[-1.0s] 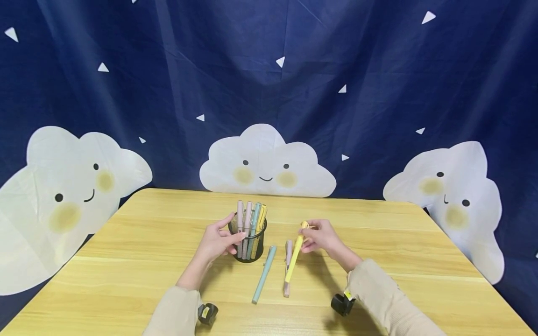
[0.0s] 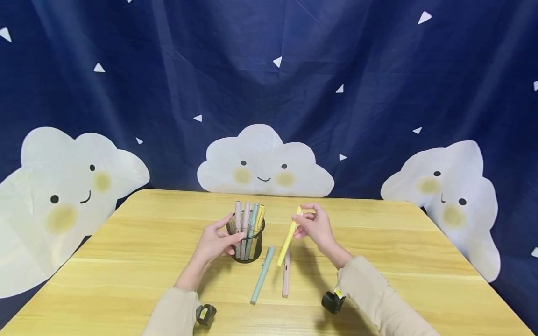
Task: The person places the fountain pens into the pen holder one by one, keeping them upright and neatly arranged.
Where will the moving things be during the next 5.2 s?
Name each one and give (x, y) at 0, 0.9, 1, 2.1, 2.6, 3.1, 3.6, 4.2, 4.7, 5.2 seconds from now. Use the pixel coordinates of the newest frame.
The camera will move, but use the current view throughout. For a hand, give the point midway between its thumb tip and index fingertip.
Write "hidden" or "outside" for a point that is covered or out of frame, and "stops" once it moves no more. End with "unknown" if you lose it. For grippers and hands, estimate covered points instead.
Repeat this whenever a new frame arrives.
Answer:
yellow fountain pen: (290, 236) (281, 216) (278, 214) (261, 224) (257, 229) (255, 230) stops
right hand: (295, 212) (297, 199) (295, 197) (271, 205) (265, 209) (261, 212) (263, 214) (273, 229) (278, 235) (281, 235)

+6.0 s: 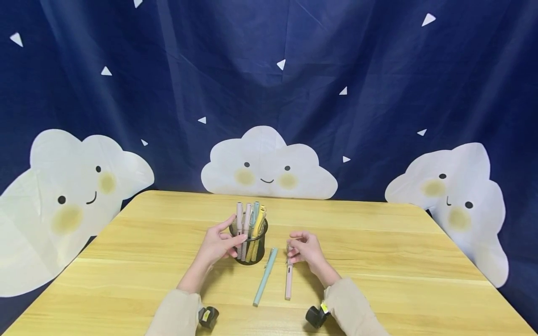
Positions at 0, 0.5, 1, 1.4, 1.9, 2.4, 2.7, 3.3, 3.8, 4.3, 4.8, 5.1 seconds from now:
pale pink fountain pen: (289, 271) (290, 272) (290, 272) (290, 271) (291, 272) (291, 272) (286, 272) (291, 273) (289, 272) (288, 270) (287, 255) (285, 244)
right hand: (287, 241) (287, 245) (284, 249) (283, 251) (286, 249) (284, 251) (282, 251) (285, 252) (286, 249) (285, 244) (289, 229) (289, 220)

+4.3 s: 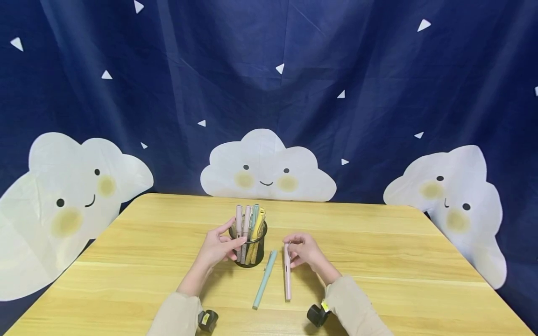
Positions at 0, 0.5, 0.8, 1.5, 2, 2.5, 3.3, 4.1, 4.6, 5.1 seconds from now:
pale pink fountain pen: (288, 272) (286, 256) (284, 246) (278, 230) (271, 220) (268, 218) (257, 232) (251, 233) (246, 232) (246, 232)
right hand: (284, 246) (288, 231) (288, 222) (287, 206) (286, 199) (281, 201) (263, 213) (257, 214) (254, 215) (249, 210)

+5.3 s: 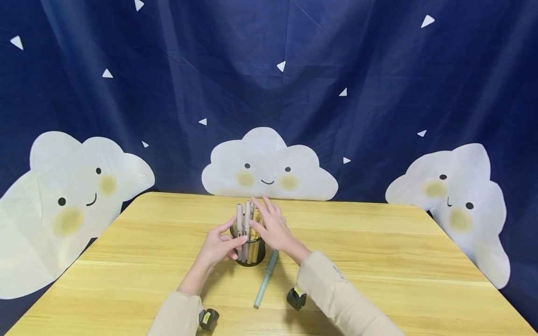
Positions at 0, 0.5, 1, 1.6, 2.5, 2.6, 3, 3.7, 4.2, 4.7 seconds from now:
teal fountain pen: (266, 278) (266, 278) (266, 278) (266, 278) (266, 278) (266, 278) (267, 278) (270, 280) (274, 277) (280, 274)
right hand: (248, 209) (247, 209) (250, 209) (271, 234) (270, 251) (270, 251) (269, 254) (270, 261) (273, 257) (277, 250)

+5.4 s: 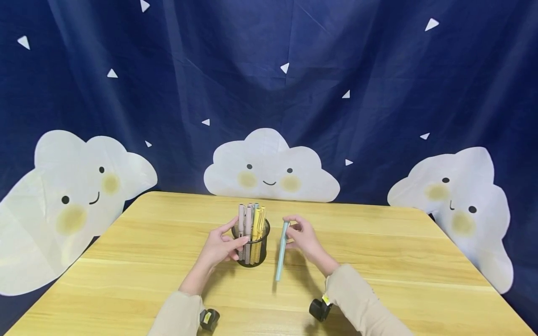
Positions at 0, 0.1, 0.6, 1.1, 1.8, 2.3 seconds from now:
teal fountain pen: (282, 252) (281, 246) (277, 227) (276, 214) (264, 229) (260, 237)
right hand: (284, 227) (284, 223) (284, 201) (287, 193) (270, 208) (265, 216)

